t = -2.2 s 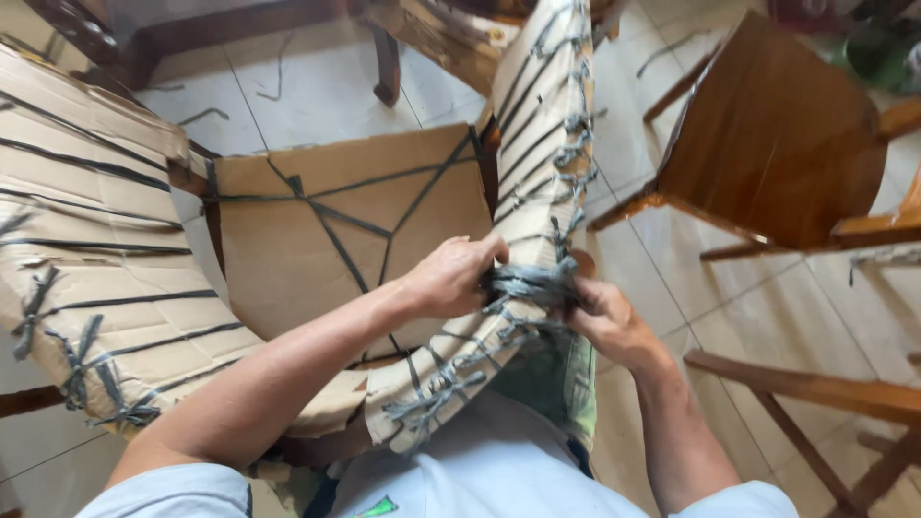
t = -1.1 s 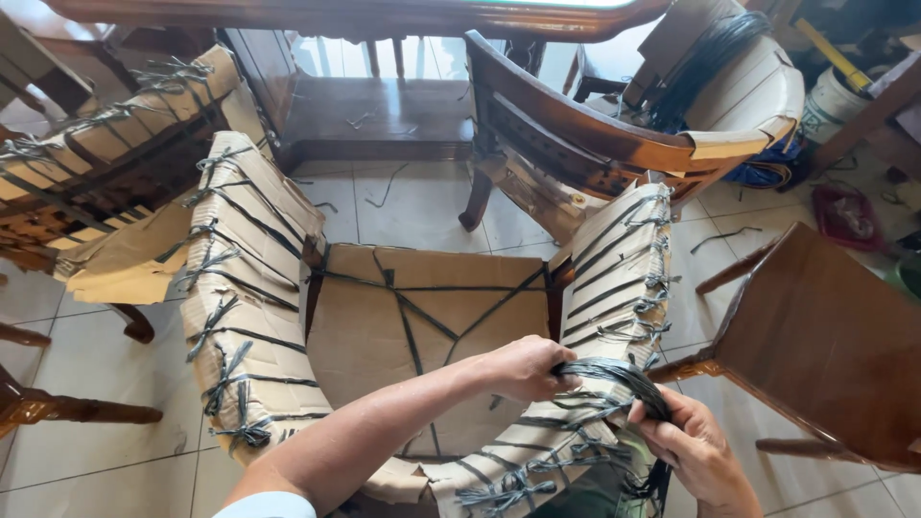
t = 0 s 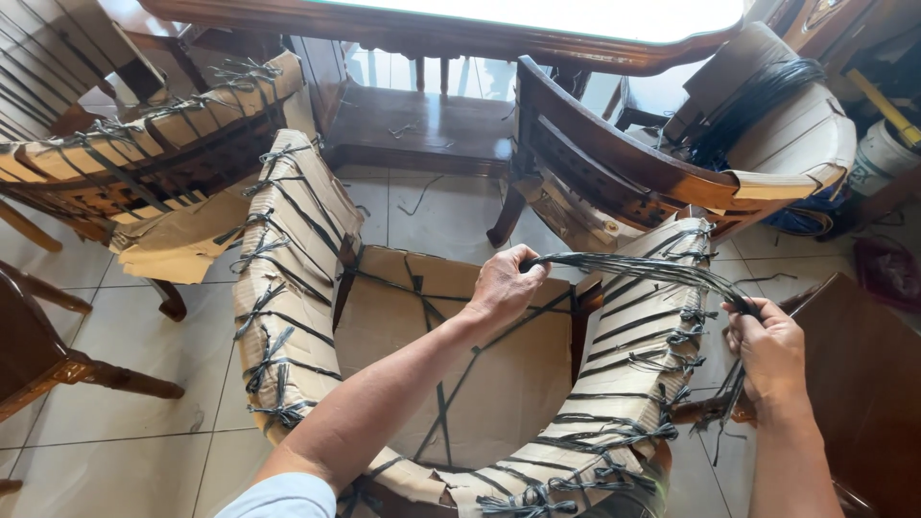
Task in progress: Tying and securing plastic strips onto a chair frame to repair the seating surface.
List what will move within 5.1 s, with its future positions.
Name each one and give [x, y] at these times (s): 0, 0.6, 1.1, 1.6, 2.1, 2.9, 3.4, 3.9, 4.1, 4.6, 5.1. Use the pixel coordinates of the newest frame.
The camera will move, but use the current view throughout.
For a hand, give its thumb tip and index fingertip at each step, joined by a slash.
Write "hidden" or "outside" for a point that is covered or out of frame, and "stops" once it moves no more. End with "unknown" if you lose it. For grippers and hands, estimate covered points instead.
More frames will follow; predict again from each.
bundle of black plastic strips: [655, 269] [644, 259] [642, 257] [641, 267] [652, 271] [690, 277] [683, 273] [667, 276] stops
single black plastic strip: hidden hidden hidden hidden hidden hidden hidden [713, 272] [721, 263] [736, 259] [715, 277]
left hand: [548, 266]/[542, 274] [537, 255]/[533, 264] [531, 250]/[528, 261] [528, 262]/[529, 260] [523, 269]/[515, 243] [535, 273]/[526, 249] stops
right hand: [738, 315]/[729, 304] [727, 305]/[721, 295] [714, 306]/[707, 301] [713, 314]/[706, 302] [713, 318]/[709, 302] [725, 297]/[722, 294] [734, 283]/[720, 287] [717, 284]/[723, 278] [730, 270]/[734, 271] [760, 261]/[760, 264] [735, 267]/[732, 270]

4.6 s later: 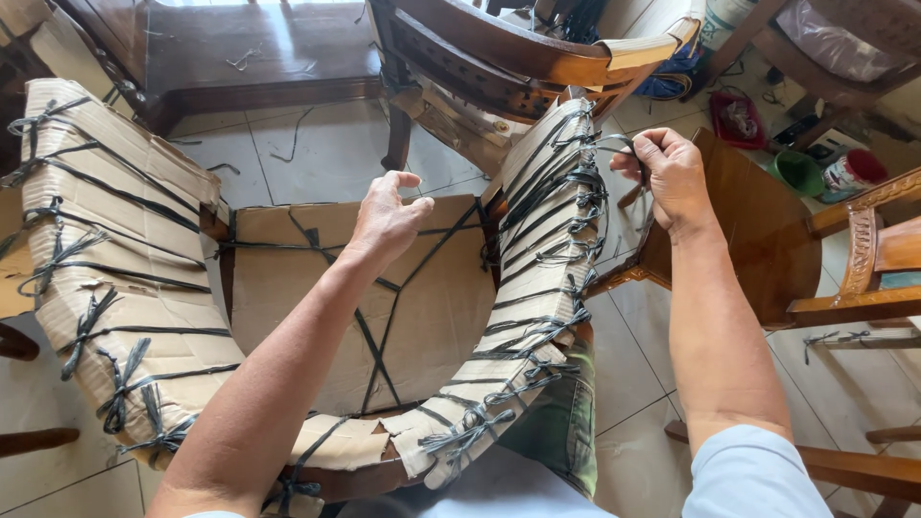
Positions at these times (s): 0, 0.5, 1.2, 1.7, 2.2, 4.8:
single black plastic strip: [616, 141] [601, 165] [599, 169] [599, 164] [616, 135] [262, 312]
left hand: [429, 206]/[417, 185] [429, 204]/[417, 185] [430, 207]/[419, 188] [430, 207]/[420, 188] [435, 205]/[427, 184] [238, 311]/[236, 314]
right hand: [637, 138]/[638, 141] [617, 150]/[615, 153] [597, 175]/[601, 171] [607, 171]/[600, 164] [629, 127]/[633, 115] [432, 207]/[440, 229]

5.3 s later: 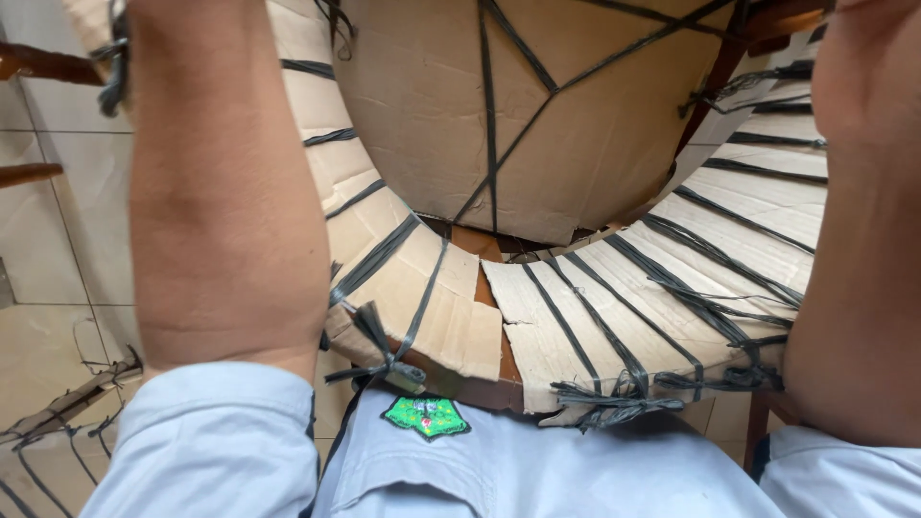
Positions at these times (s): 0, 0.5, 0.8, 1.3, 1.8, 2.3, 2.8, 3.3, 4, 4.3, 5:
single black plastic strip: [491, 105] [587, 147] [502, 152] [465, 105] [385, 159] [314, 189] [221, 132] [182, 139] [199, 146] [206, 157] [194, 166]

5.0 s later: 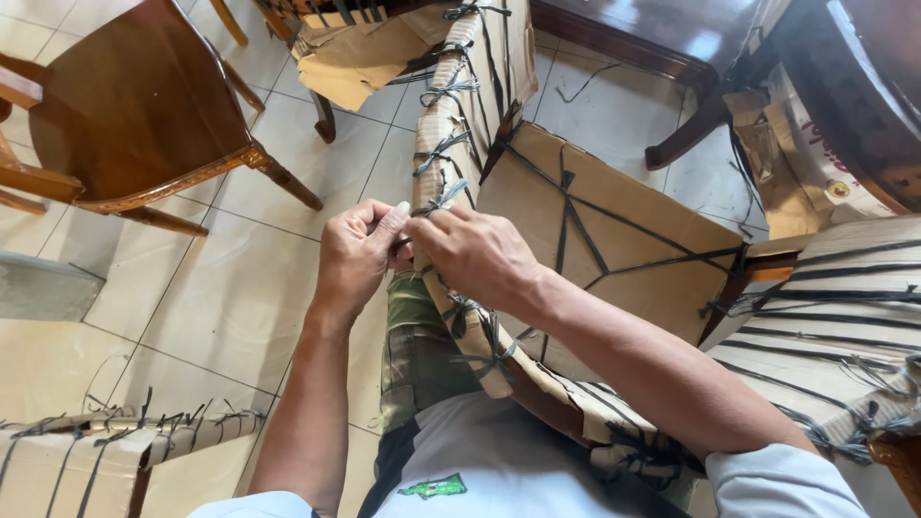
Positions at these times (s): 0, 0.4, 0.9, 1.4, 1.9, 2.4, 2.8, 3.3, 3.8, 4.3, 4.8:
single black plastic strip: [407, 227] [418, 246] [427, 247] [441, 242] [453, 236] [442, 244] [434, 233] [422, 220] [419, 222] [426, 227] [426, 235]
left hand: [403, 207]/[410, 226] [415, 213]/[407, 200] [438, 254]/[421, 245] [417, 261]/[404, 275] [413, 242]/[423, 256] [450, 259]/[441, 250] [444, 248]/[441, 248] [425, 226]/[403, 216] [432, 246]/[405, 220] [431, 243]/[404, 227] [432, 242]/[409, 236]
right hand: [425, 241]/[416, 229] [425, 256]/[430, 254] [432, 239]/[428, 243] [463, 221]/[465, 224] [493, 205]/[502, 210] [436, 232]/[438, 235] [442, 229]/[432, 227] [442, 238]/[441, 236] [437, 238]/[433, 227] [437, 237]/[429, 224] [436, 246]/[433, 237]

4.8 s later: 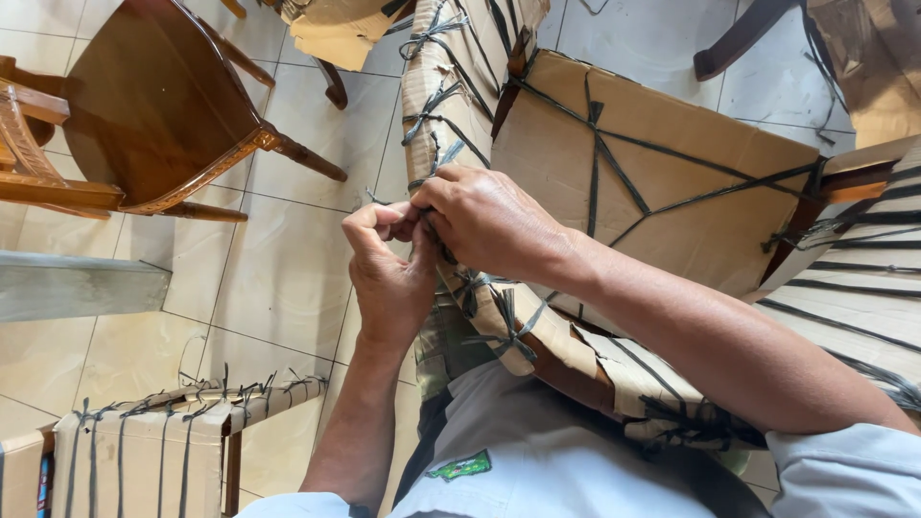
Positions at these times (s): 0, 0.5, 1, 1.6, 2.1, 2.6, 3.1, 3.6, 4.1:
single black plastic strip: [414, 211] [428, 221] [432, 213] stops
left hand: [425, 217]/[397, 215] [418, 217]/[421, 213] [427, 222]/[424, 204] [434, 216]/[421, 207] [430, 218]/[426, 210] [423, 217]/[428, 211] [414, 231]/[417, 226] [434, 265]/[397, 230] [440, 281]/[394, 236]
right hand: [431, 220]/[426, 211] [431, 215]/[434, 225] [434, 193]/[436, 209] [434, 198]/[435, 207] [432, 205]/[429, 213] [434, 208]/[433, 211] [453, 195]/[458, 200] [495, 129]/[497, 139] [524, 107]/[526, 118]

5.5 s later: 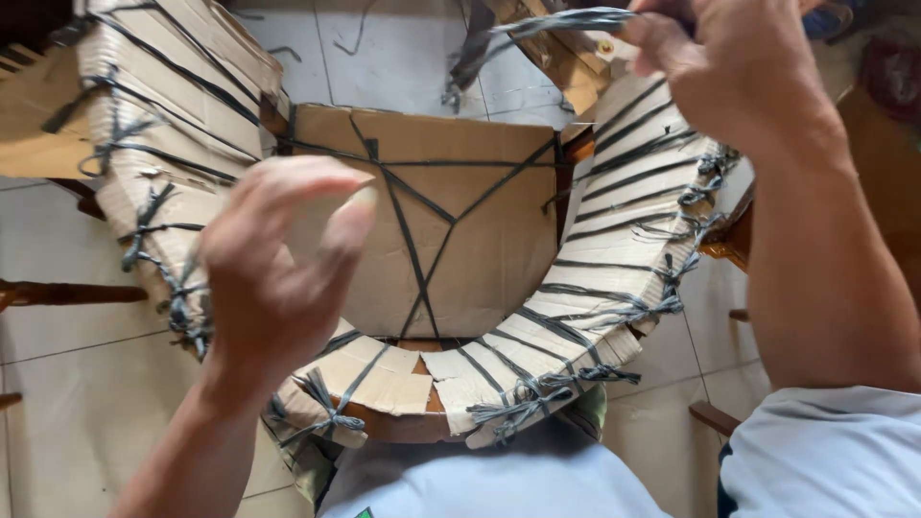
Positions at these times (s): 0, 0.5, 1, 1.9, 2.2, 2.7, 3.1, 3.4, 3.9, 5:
single black plastic strip: [561, 22] [381, 115] [413, 46] [405, 117] [421, 107] [433, 91] [357, 107] [391, 117] [407, 67] [451, 77]
single black plastic strip: hidden [468, 202] [404, 153] [471, 146] stops
left hand: [359, 203]/[353, 184] [333, 73]/[373, 85] [374, 69]/[423, 122] [322, 62]/[350, 78] [287, 68]/[325, 97] [268, 71]/[311, 94] [368, 82]/[368, 40] [372, 87]/[395, 66] [288, 80]/[324, 115] [264, 75]/[279, 108]
right hand: [639, 18]/[632, 31] [417, 127]/[415, 129] [449, 52]/[451, 64] [446, 135]/[457, 144] [496, 113]/[505, 121] [532, 88]/[537, 101] [397, 135]/[387, 60] [399, 119]/[402, 146] [498, 20]/[486, 52] outside/[636, 8]

